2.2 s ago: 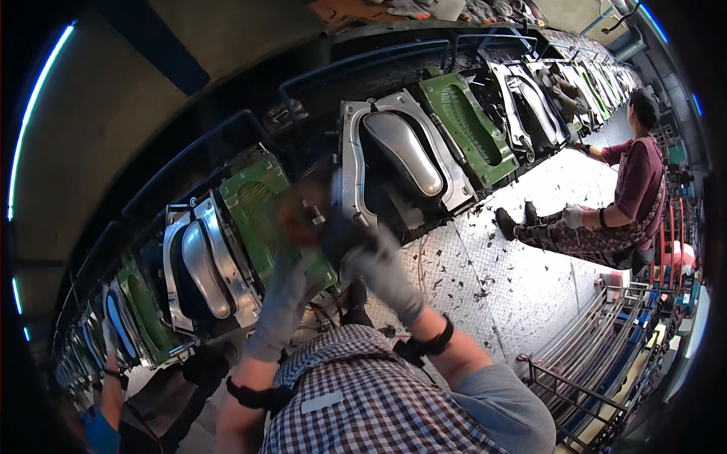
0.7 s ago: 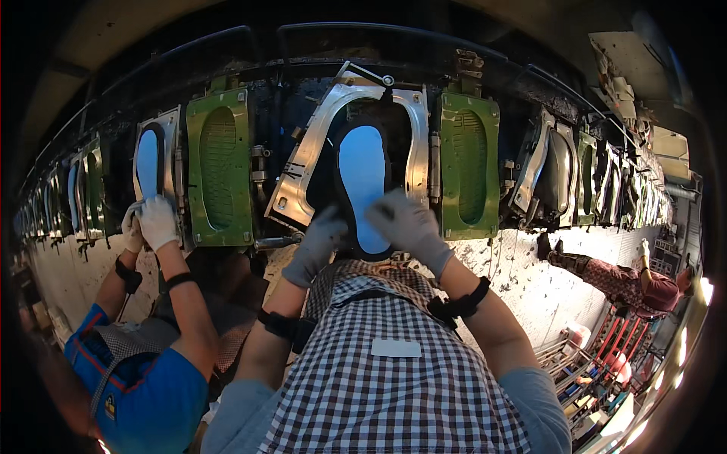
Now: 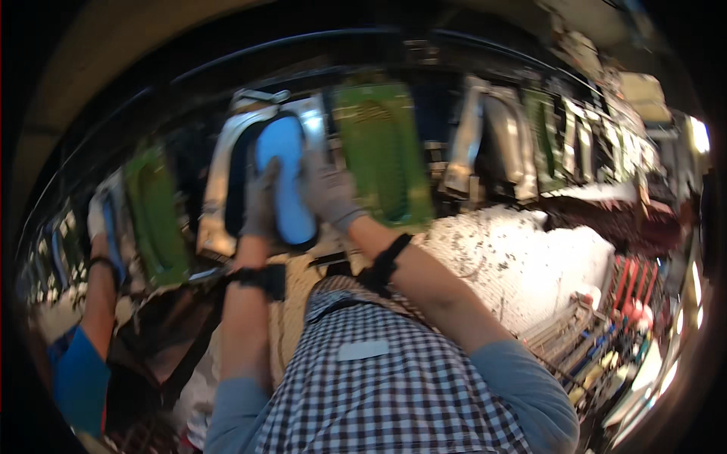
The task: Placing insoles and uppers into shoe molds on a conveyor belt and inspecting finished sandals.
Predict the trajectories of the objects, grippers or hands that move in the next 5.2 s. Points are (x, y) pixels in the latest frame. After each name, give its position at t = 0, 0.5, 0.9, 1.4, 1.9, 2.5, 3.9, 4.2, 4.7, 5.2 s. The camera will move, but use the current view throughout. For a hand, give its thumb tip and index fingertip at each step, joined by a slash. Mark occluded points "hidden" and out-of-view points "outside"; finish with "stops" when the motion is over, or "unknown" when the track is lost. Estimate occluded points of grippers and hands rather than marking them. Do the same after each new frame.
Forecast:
dark shoe upper with blue insole: (284, 179) (281, 168) (292, 162) (292, 162) (292, 162) (292, 162) (292, 162) (292, 162) hidden hidden
dark shoe upper with blue insole: (609, 145) (609, 145) (609, 145) (596, 156) (573, 134) (485, 148) (488, 136) (501, 139) stops
dark shoe upper with blue insole: hidden hidden hidden hidden (595, 145) (595, 145) (595, 145) (595, 145) (593, 141) (567, 137)
left hand: (275, 158)/(263, 146) (308, 204)/(276, 182) (461, 192)/(452, 157) (490, 174)/(471, 155) (469, 118)/(465, 123) (451, 174)/(471, 174) (496, 158)/(479, 141) (569, 164)/(565, 152) (565, 149)/(554, 146) (565, 175)/(553, 167)
right hand: (302, 173)/(305, 163) (533, 140)/(536, 126) (521, 136)/(515, 128) (591, 172)/(588, 175) (578, 151)/(580, 143) (485, 200)/(478, 192) (583, 181)/(582, 176) (597, 177)/(604, 180) (599, 151)/(597, 147) (569, 165)/(566, 155)

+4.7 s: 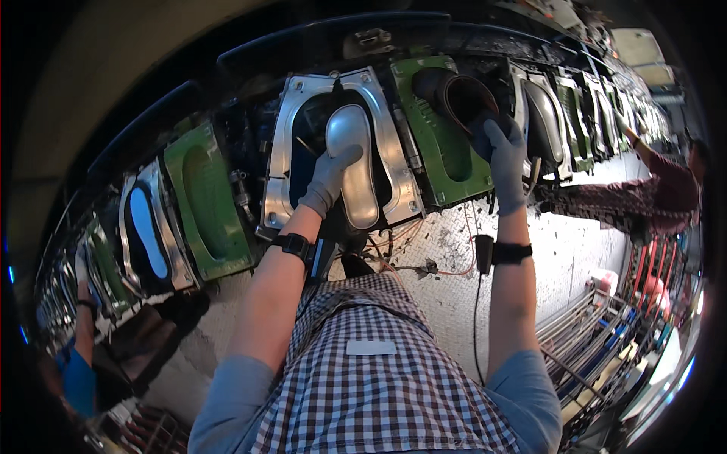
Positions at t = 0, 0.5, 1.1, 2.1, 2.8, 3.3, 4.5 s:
dark shoe upper with blue insole: (463, 104) (339, 133) (361, 174) (380, 142) (403, 131) (526, 117) (526, 117)
dark shoe upper with blue insole: hidden hidden hidden hidden hidden (595, 133) (549, 106)
left hand: (357, 153)/(354, 148) (359, 205)/(349, 190) (334, 170)/(344, 169) (341, 138)/(328, 126) (331, 152)/(317, 141) (480, 135)/(463, 108) (513, 137)/(509, 132)
right hand: (489, 123)/(491, 114) (338, 191)/(329, 174) (373, 177)/(379, 154) (372, 156)/(378, 128) (436, 195)/(420, 167) (608, 165)/(604, 163) (542, 139)/(533, 129)

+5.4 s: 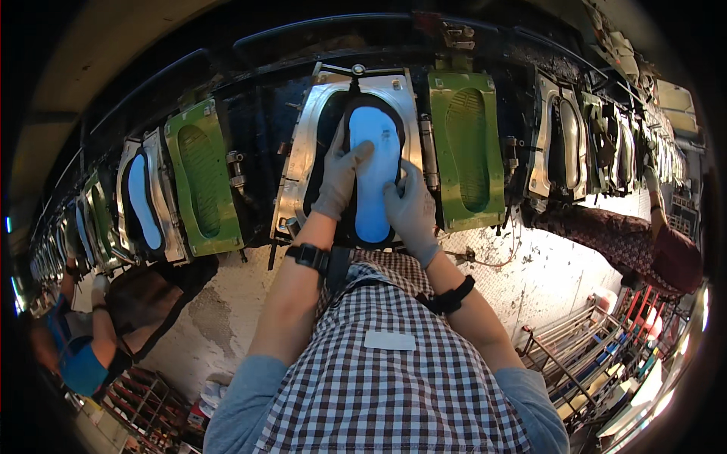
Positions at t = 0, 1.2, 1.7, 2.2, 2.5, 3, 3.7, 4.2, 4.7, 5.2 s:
dark shoe upper with blue insole: (374, 173) (366, 149) stops
dark shoe upper with blue insole: (602, 138) (602, 146) (601, 123) (587, 163) (570, 163) (582, 144) (573, 143) stops
left hand: (369, 143)/(348, 116) (561, 140)/(540, 130) (558, 154)/(545, 142) (567, 191)/(560, 179) (552, 143)/(536, 141) (563, 128)/(543, 120) (628, 163)/(619, 155) (613, 138)/(608, 141) (618, 168)/(617, 171) (622, 144)/(605, 135)
right hand: (387, 185)/(401, 165) (592, 164)/(590, 165) (569, 146)/(565, 131) (566, 191)/(560, 173) (557, 163)/(555, 150) (570, 145)/(568, 127) (629, 174)/(627, 172) (640, 161)/(641, 157) (620, 179)/(618, 171) (626, 177)/(625, 168)

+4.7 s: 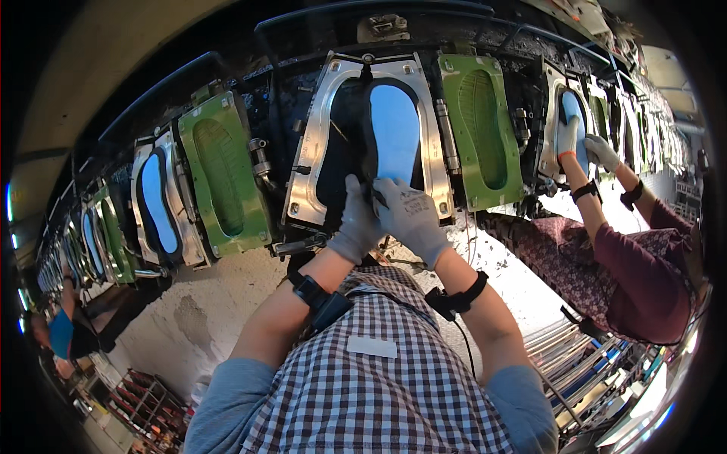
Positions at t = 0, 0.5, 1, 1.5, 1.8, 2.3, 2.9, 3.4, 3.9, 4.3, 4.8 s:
dark shoe upper with blue insole: (393, 136) (398, 155) (403, 152) (400, 132) (413, 134) (405, 140) (405, 133) (404, 136) stops
hinged silver mold frame: (311, 142) (311, 142) (311, 142) (311, 142) (311, 142) (363, 165) (370, 143) (368, 152) (370, 164) (365, 145) (365, 145)
left hand: (363, 181)/(387, 182) (386, 122)/(364, 117) (391, 126)/(370, 95) (412, 138)/(372, 117) (410, 202)/(399, 162) (396, 252)/(399, 243) (405, 194)/(414, 172) (408, 194)/(407, 188) (422, 234)/(435, 235) (396, 238)/(396, 229) (316, 140)/(324, 137)
right hand: (378, 201)/(376, 185) (405, 192)/(409, 171) (410, 167)/(425, 146) (417, 134)/(410, 115) (375, 127)/(371, 126) (373, 107)/(361, 100) (430, 197)/(420, 179) (422, 194)/(420, 189) (411, 194)/(411, 190) (418, 169)/(415, 161) (370, 101)/(364, 82)

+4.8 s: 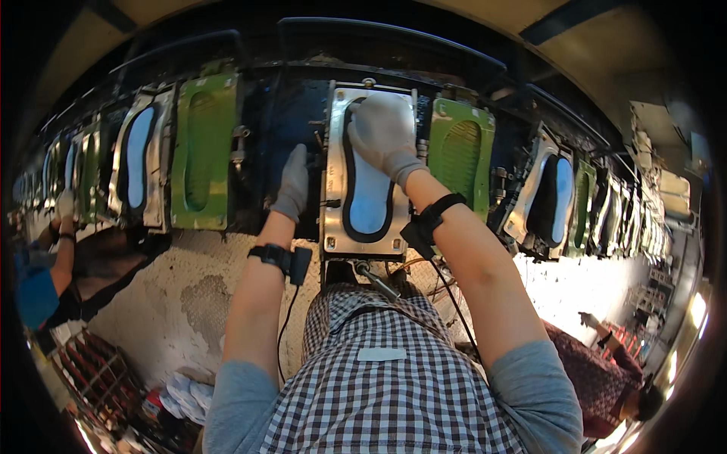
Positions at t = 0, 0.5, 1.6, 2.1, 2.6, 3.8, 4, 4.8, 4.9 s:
dark shoe upper with blue insole: (560, 199) (560, 199) (556, 193) (555, 210) (560, 207) (555, 213) (560, 215) (574, 220) (574, 220)
hinged silver mold frame: (528, 185) (528, 185) (528, 185) (513, 192) (557, 204) (556, 225) (565, 214) stops
left hand: (306, 146)/(315, 146) (289, 210)/(292, 203) (553, 223)/(551, 200) (492, 259)/(501, 251) (538, 259)/(553, 246) (537, 261)/(536, 260) (536, 259)/(533, 261) (482, 189)/(482, 191) (459, 224)/(458, 221)
right hand: (361, 125)/(363, 107) (400, 122)/(403, 98) (538, 191)/(534, 185) (552, 185)/(548, 177) (557, 246)/(563, 228) (546, 247)/(549, 241) (555, 245)/(556, 238) (553, 178)/(551, 167) (553, 176)/(551, 164)

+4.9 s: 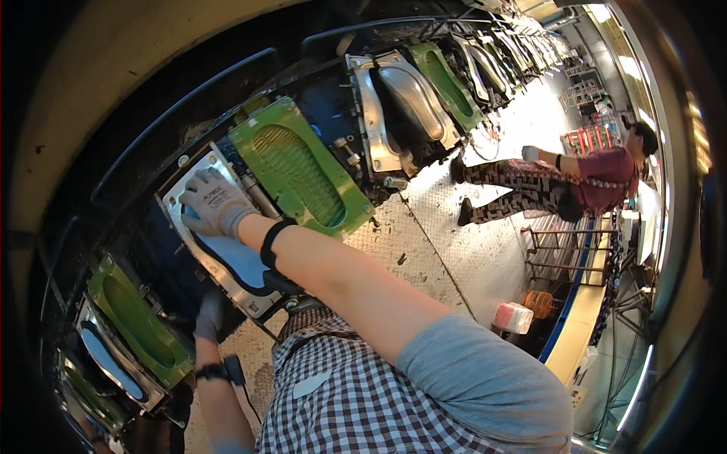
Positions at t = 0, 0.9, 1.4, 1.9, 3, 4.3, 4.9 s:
hinged silver mold frame: (371, 117) (396, 121) (472, 127) (504, 124) hidden hidden hidden
left hand: (224, 295)/(227, 289) (358, 181)/(357, 175) (425, 179)/(411, 167) (507, 158)/(499, 154) (518, 146)/(515, 145) (548, 119)/(546, 121) (554, 111)/(551, 111)
right hand: (185, 219)/(184, 200) (508, 297)/(506, 293) (528, 233)/(524, 229) (534, 240)/(532, 244) (555, 214)/(552, 215) (558, 176)/(558, 176) (559, 169)/(557, 172)

